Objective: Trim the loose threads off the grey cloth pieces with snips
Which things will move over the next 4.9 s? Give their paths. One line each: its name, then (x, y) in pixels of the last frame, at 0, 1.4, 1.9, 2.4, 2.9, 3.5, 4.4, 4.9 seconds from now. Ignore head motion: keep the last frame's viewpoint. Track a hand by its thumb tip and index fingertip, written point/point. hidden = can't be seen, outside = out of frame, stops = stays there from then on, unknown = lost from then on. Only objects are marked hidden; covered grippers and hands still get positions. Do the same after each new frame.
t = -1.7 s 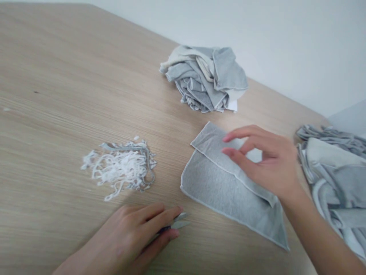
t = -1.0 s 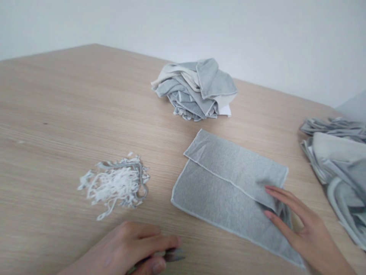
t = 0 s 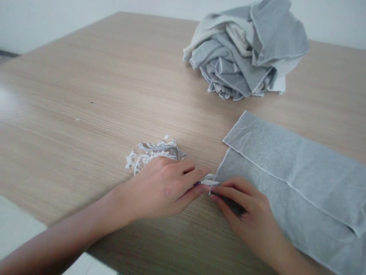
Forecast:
purple-handled thread snips: (202, 182) (211, 193) (227, 199) (235, 206) (223, 197) (161, 142) (120, 115) (127, 122)
grey cloth piece with white stitched edges: (292, 187) (287, 180) (285, 177) (282, 182) (262, 184) stops
left hand: (206, 187)/(209, 174) (211, 198)/(217, 184) (226, 203)/(230, 191) (229, 208)/(231, 199) (221, 203)/(222, 196) (170, 147)/(174, 127) (122, 120)/(126, 101) (137, 124)/(140, 106)
right hand: (216, 196)/(210, 195) (232, 196)/(227, 202) (244, 205)/(237, 207) (249, 209)/(243, 213) (254, 205)/(251, 216) (263, 198)/(257, 201) (161, 160)/(155, 167) (288, 183)/(285, 151)

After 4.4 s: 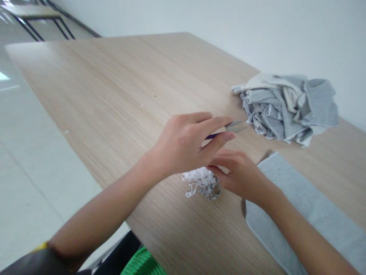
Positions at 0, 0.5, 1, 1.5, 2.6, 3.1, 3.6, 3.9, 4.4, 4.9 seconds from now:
purple-handled thread snips: (224, 130) (223, 134) (226, 142) (225, 142) (247, 174) (231, 214) (229, 211) (228, 209) (231, 221) (235, 239)
grey cloth piece with white stitched edges: (300, 210) (300, 210) (300, 210) (300, 210) (313, 239) (306, 233) (306, 228) (306, 225) (298, 227) (304, 229)
left hand: (230, 135)/(232, 123) (232, 139)/(235, 128) (233, 148)/(238, 137) (232, 150)/(237, 139) (243, 176)/(241, 176) (227, 207)/(230, 212) unknown
right hand: (210, 166)/(205, 170) (311, 226)/(313, 197) (320, 225)/(334, 205) (283, 216)/(278, 202) (351, 269)/(343, 250) outside (277, 237)/(272, 227) (277, 231)/(274, 231) (314, 210)/(310, 216) (216, 158)/(205, 160)

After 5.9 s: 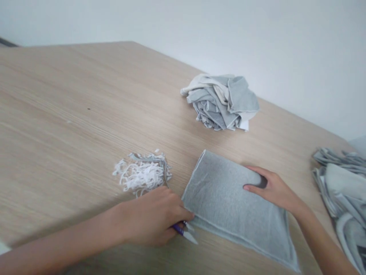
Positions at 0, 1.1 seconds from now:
purple-handled thread snips: (184, 231) (212, 155)
grey cloth piece with white stitched edges: (239, 205) (259, 200)
left hand: (176, 225)/(187, 226) (229, 177)/(207, 173)
right hand: (246, 186)/(244, 169) (283, 198)/(279, 204)

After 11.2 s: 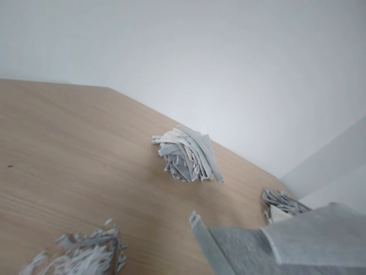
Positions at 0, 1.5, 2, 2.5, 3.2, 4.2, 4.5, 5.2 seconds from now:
purple-handled thread snips: hidden hidden hidden outside (209, 259) (213, 270) stops
grey cloth piece with white stitched edges: hidden hidden (242, 254) (249, 262) (246, 250) (236, 238) stops

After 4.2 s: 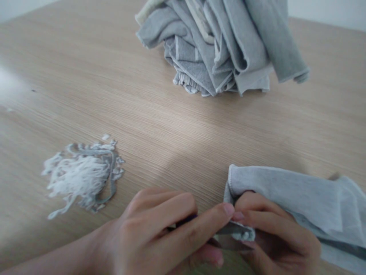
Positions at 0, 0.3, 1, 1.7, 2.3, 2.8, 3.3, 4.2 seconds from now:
purple-handled thread snips: (216, 233) (215, 232) (212, 235) (211, 232) (209, 232) (208, 230) (197, 225) (206, 229)
grey cloth piece with white stitched edges: (306, 208) (304, 207) (298, 205) (303, 209) (302, 208) (301, 208) (305, 211) (303, 212)
left hand: (218, 257)/(226, 210) (216, 248)/(225, 207) (207, 252)/(225, 217) (209, 259)/(224, 223) (207, 250)/(218, 209) (206, 241)/(219, 209) (197, 244)/(212, 208) (203, 248)/(216, 212)
right hand: (230, 237)/(231, 221) (229, 238)/(233, 221) (227, 234)/(232, 218) (225, 230)/(231, 218) (230, 228)/(233, 221) (227, 229)/(231, 223) stops

